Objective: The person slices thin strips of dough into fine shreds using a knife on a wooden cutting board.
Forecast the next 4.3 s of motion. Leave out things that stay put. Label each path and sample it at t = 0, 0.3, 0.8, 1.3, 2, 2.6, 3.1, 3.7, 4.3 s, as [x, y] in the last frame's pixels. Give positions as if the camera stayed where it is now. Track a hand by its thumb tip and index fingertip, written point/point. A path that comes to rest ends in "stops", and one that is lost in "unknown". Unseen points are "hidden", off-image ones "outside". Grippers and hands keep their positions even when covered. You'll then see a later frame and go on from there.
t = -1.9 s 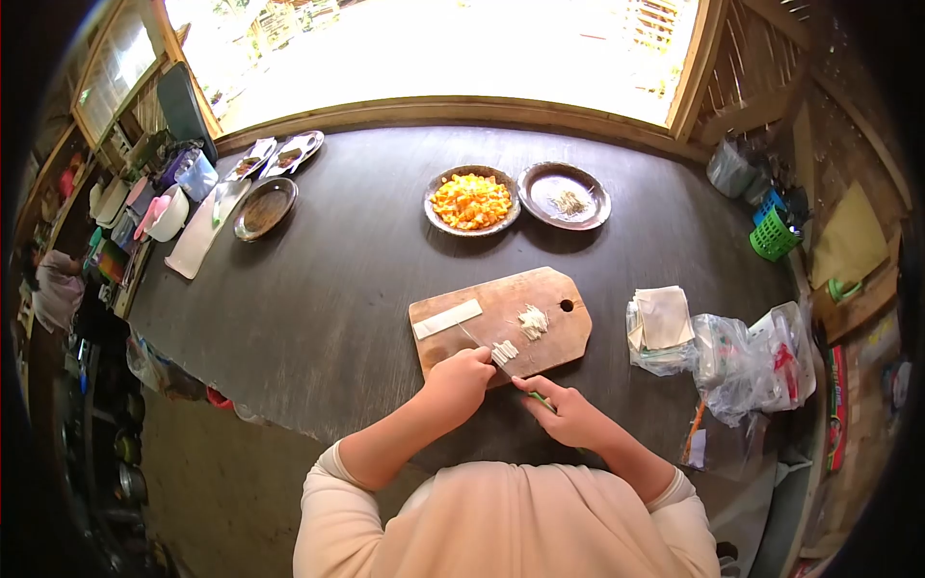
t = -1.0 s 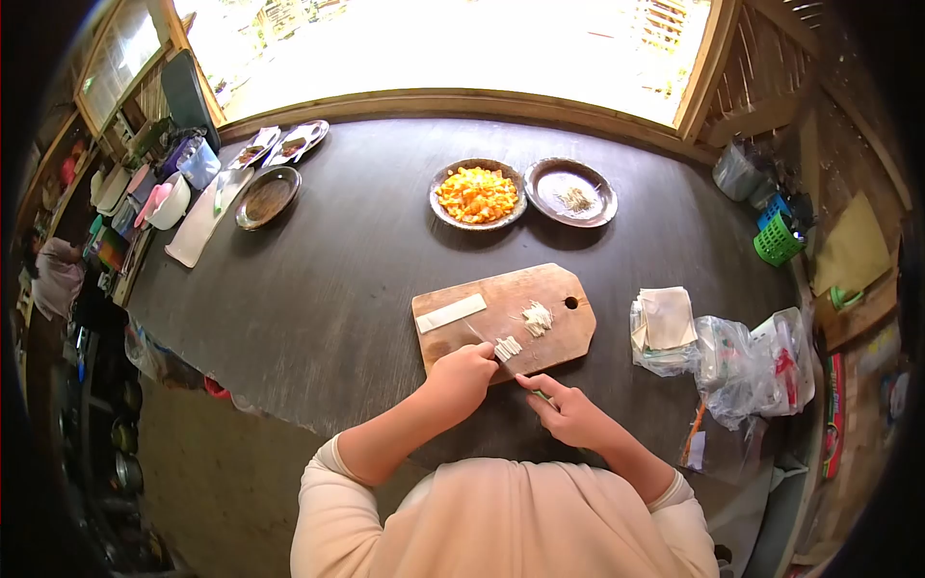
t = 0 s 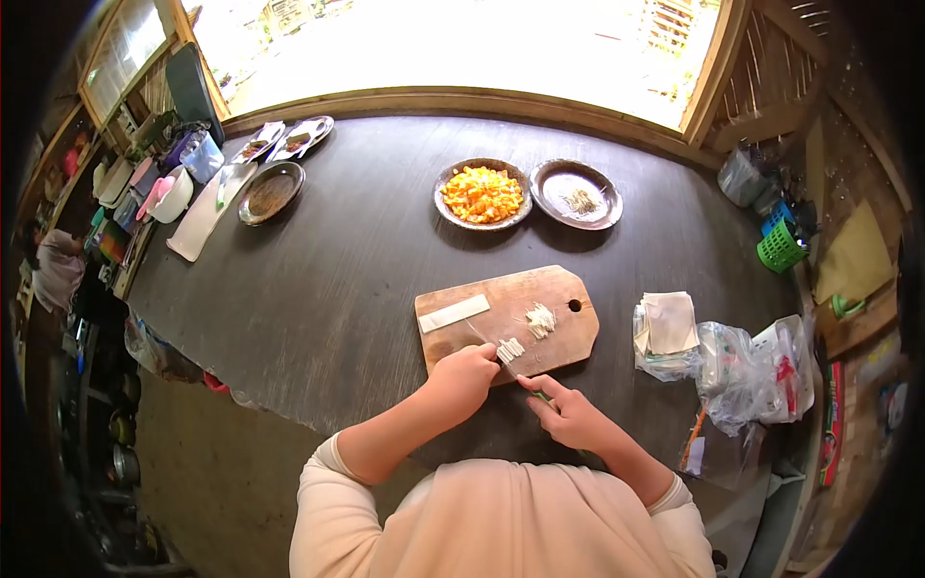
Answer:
green-handled knife: [509, 368] [509, 367] [508, 367] [533, 356] [538, 348] [541, 350] [547, 342] [530, 358] [524, 358]
folded white dough strip: hidden hidden hidden [500, 360] [498, 354] [510, 346] stops
bunch of white dough shreds: [510, 350] [510, 350] [510, 350] [526, 336] [535, 327] hidden hidden hidden hidden
left hand: [488, 375]/[491, 374] [484, 376]/[489, 376] [491, 376]/[494, 372] [496, 372]/[496, 364] [495, 362]/[503, 342] [506, 355]/[512, 333] [507, 359]/[514, 349] [509, 358]/[513, 348] [507, 367]/[508, 356]
right hand: [530, 399]/[521, 377] [529, 393]/[518, 371] [527, 395]/[519, 368] [552, 393]/[547, 363] [562, 384]/[556, 362] [566, 385]/[558, 357] [570, 379]/[563, 351] [553, 391]/[547, 359] [547, 393]/[538, 364]

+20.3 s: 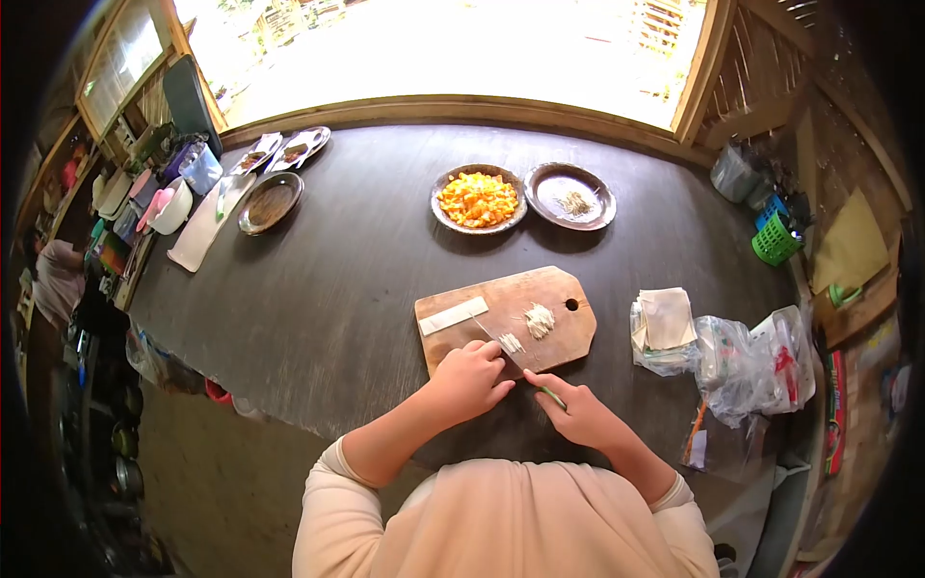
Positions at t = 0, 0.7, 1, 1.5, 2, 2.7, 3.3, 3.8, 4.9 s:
left hand: [510, 382]/[498, 368] [509, 384]/[495, 369] [508, 383]/[494, 369] [508, 385]/[494, 371] [507, 381]/[497, 364] [506, 378]/[498, 359] [498, 371]/[497, 358] [495, 365]/[500, 355] [503, 362]/[508, 351]

